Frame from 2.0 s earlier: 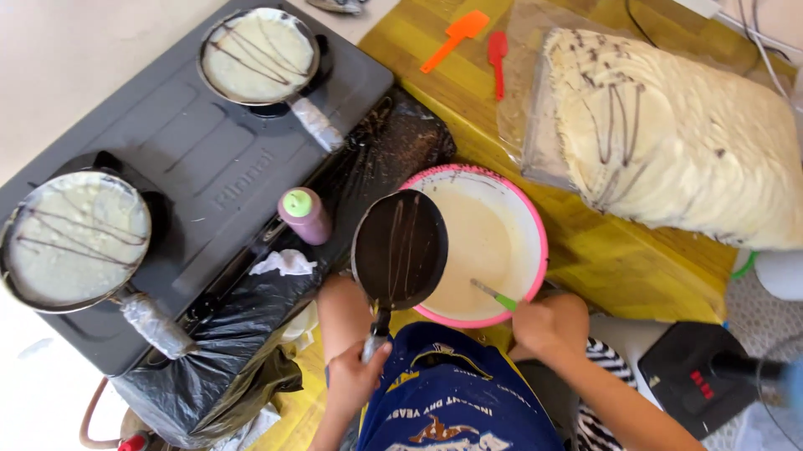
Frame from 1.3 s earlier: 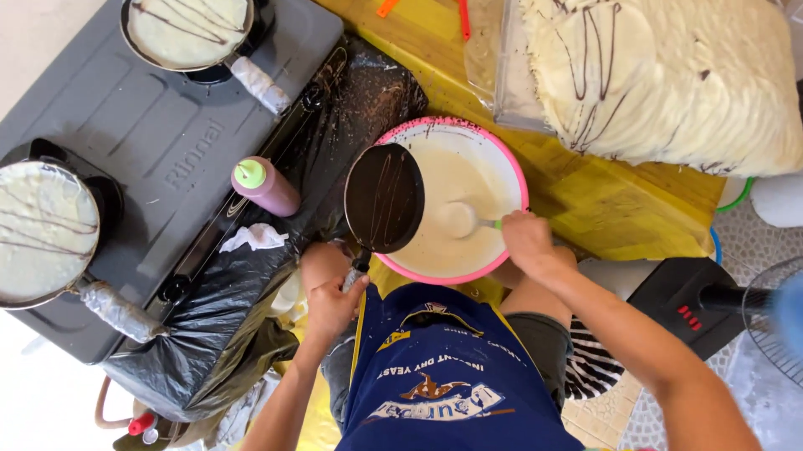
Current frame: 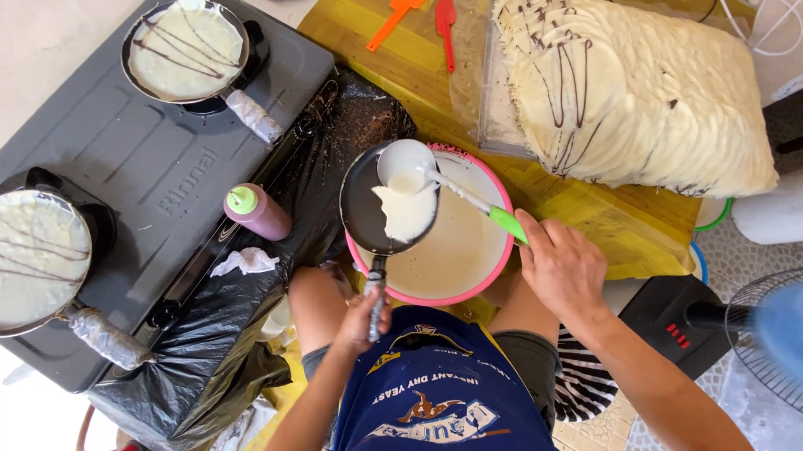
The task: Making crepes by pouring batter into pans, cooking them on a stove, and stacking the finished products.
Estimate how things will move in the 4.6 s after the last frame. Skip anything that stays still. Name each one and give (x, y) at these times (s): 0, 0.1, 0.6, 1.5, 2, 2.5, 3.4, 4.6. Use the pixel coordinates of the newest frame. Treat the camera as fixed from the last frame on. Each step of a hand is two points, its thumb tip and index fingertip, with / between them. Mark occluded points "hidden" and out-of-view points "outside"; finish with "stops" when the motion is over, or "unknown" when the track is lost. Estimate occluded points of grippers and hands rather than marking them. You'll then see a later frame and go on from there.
black frying pan with wrapped handle: (389, 198) (389, 188) (439, 225) (429, 225) (425, 215) (415, 224) (398, 220) (188, 59)
black frying pan with wrapped handle: (186, 51) (186, 51) (186, 51) (186, 51) (186, 51) (186, 51) (181, 48) (595, 75)
ladle with green handle: (462, 193) (463, 197) (475, 224) (513, 222) (478, 274) (472, 276) hidden (483, 282)
left hand: (377, 285)/(387, 300) (389, 281)/(396, 292) (410, 268)/(405, 291) (401, 289)/(381, 298) (367, 284)/(351, 296) (361, 284)/(360, 293) (384, 278)/(376, 296) (410, 272)/(426, 289)
right hand: (534, 242)/(521, 218) (540, 249)/(525, 225) (525, 269)/(522, 244) (554, 270)/(554, 249) (496, 291)/(494, 282) (480, 285)/(489, 276) (233, 102)/(231, 117) (613, 188)/(639, 149)

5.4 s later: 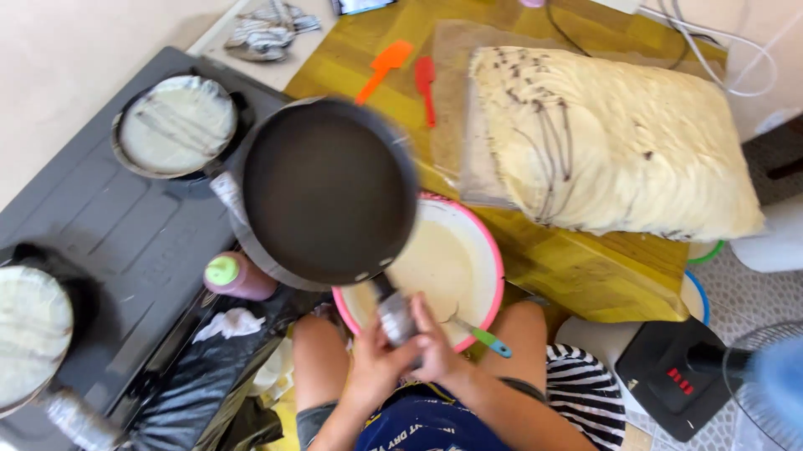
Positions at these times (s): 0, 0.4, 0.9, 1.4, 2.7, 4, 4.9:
black frying pan with wrapped handle: (326, 192) (71, 383) (289, 310) (435, 304) (294, 302) (372, 261) (426, 289)
ladle with green handle: (473, 332) (473, 332) (473, 332) (473, 332) (473, 332) (457, 273) (469, 282)
squeeze bottle with green cap: (240, 276) (240, 276) (391, 253) (493, 352) (244, 268) stops
left hand: (421, 343)/(403, 304) outside (316, 421)/(312, 442) (415, 392)/(403, 405) (310, 422)/(307, 432) (353, 331)/(349, 353) (397, 330)/(394, 355)
right hand: (421, 299)/(387, 323) (246, 316)/(268, 240) (368, 278)/(386, 240) (465, 368)/(481, 325) (441, 315)/(444, 300) (520, 311)/(503, 294) (518, 328)/(507, 304)

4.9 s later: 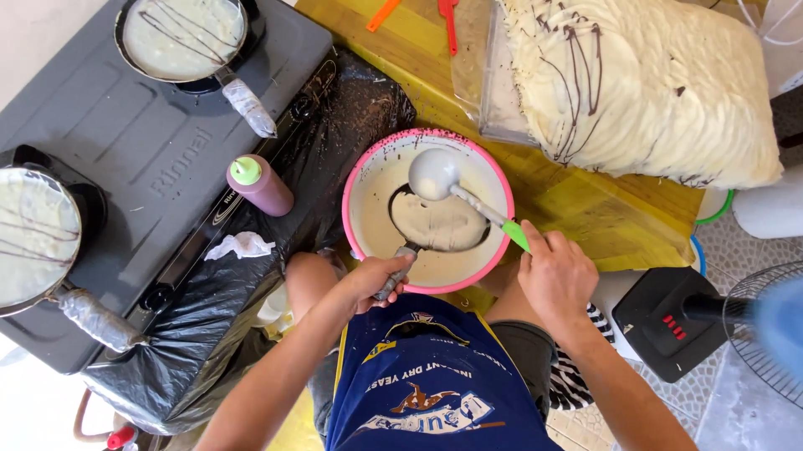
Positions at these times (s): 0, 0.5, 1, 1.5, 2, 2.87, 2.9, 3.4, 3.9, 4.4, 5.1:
black frying pan with wrapped handle: (439, 218) (451, 212) (422, 214) (428, 218) (428, 222) (224, 153) (182, 170) (36, 238) (25, 249) stops
black frying pan with wrapped handle: (23, 238) (23, 238) (23, 238) (23, 238) (23, 238) outside outside (394, 157) (597, 78) (580, 82) (576, 76)
ladle with green handle: (484, 210) (516, 207) (520, 216) (473, 268) (463, 272) (471, 275) stops
left hand: (410, 255)/(406, 279) (417, 292)/(408, 305) (397, 286)/(381, 299) (357, 279)/(350, 286) (354, 284)/(356, 288) (219, 300)/(230, 313) (189, 303)/(206, 318) (49, 331)/(120, 308) (230, 331)/(281, 332) (254, 332)/(286, 334) (278, 333)/(303, 334)
right hand: (532, 252)/(524, 227) (564, 260)/(564, 239) (557, 261)/(564, 240) (495, 281)/(492, 283) (468, 273)/(479, 249) (60, 264)/(44, 284) (84, 246)/(64, 268) (475, 269)/(442, 251) (621, 195)/(645, 150) (637, 168)/(633, 131) (628, 170)/(632, 123)

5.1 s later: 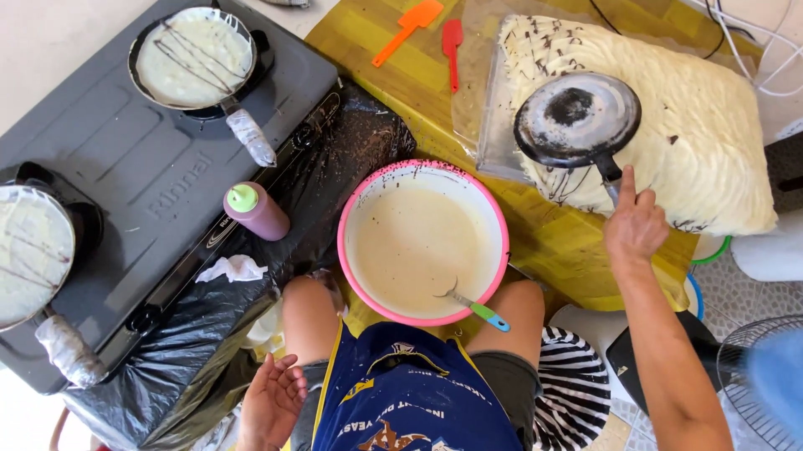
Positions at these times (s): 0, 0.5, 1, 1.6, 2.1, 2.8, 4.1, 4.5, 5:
black frying pan with wrapped handle: (577, 119) (548, 72) (263, 183) (170, 289) (393, 276) (217, 265) (387, 237) (385, 225) (382, 213)
ladle with green handle: (472, 306) (472, 306) (472, 306) (472, 306) (472, 306) (472, 306) (487, 276) (455, 252) (445, 232)
squeeze bottle with green cap: (256, 210) (256, 210) (263, 211) (270, 213) (425, 263) (338, 212) (255, 214) stops
left hand: (269, 357)/(294, 359) (304, 350)/(327, 356) (354, 330)/(351, 286) (232, 397)/(236, 415) (374, 364)/(359, 384) (272, 382)/(264, 403) (350, 303)/(327, 321) (359, 290)/(355, 310) (378, 307)/(386, 323)
right hand: (627, 213)/(631, 168) (609, 126)/(599, 70) (373, 280)/(339, 300) (248, 231)/(278, 184) (434, 277)/(427, 239) (317, 238)/(338, 195) (542, 308)/(537, 292) (515, 294)/(499, 270) (516, 276)/(493, 251)

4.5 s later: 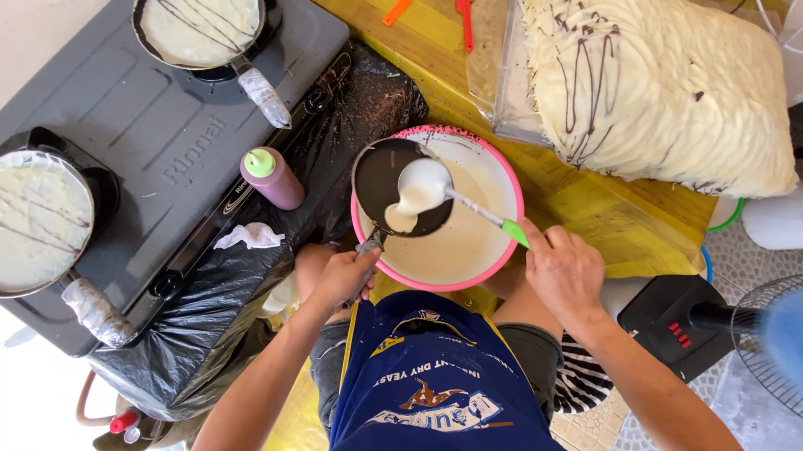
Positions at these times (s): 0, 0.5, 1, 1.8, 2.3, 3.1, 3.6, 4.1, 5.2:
black frying pan with wrapped handle: (199, 23) (199, 23) (199, 23) (199, 23) (199, 23) (199, 23) (199, 16) outside (610, 64)
black frying pan with wrapped handle: (403, 188) (398, 176) (446, 209) (471, 209) (422, 199) (430, 199) (401, 177) (200, 15) (199, 22)
ladle with green handle: (477, 209) (470, 186) (485, 206) (523, 202) (508, 241) (484, 266) stops
left hand: (379, 251)/(375, 272) (397, 269)/(405, 285) (418, 254)/(414, 278) (432, 291)/(424, 309) (372, 270)/(348, 274) (375, 260)/(360, 268) (403, 248)/(400, 268) (259, 68)/(280, 86) (411, 249)/(429, 262)
right hand: (536, 251)/(521, 227) (540, 230)/(519, 205) (529, 251)/(524, 224) (573, 261)/(569, 232) (531, 271)/(531, 256) (486, 270)/(500, 270) (239, 55)/(236, 91) (484, 89)/(451, 92) (635, 181)/(665, 132)

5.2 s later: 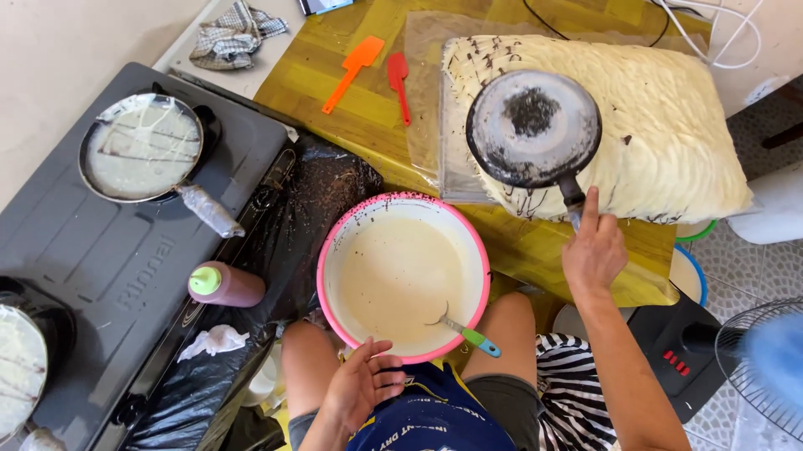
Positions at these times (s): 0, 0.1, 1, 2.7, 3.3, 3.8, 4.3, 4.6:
black frying pan with wrapped handle: (533, 128) (522, 117) (50, 420) (93, 407) (360, 302) (370, 283) (347, 266) (358, 258)
ladle with green handle: (463, 331) (463, 331) (463, 331) (463, 331) (459, 308) (452, 312) (420, 278) (407, 283)
left hand: (368, 339)/(391, 346) (372, 335)/(393, 341) outside outside (342, 390)/(320, 401) (342, 352)/(325, 367) (326, 343)/(328, 359) (357, 356)/(364, 365)
right hand: (581, 234)/(594, 189) (567, 231)/(585, 182) (195, 313)/(215, 261) (209, 327)/(231, 260) (484, 314)/(486, 320) (502, 340)/(499, 319) (485, 313)/(467, 296) (482, 318)/(459, 299)

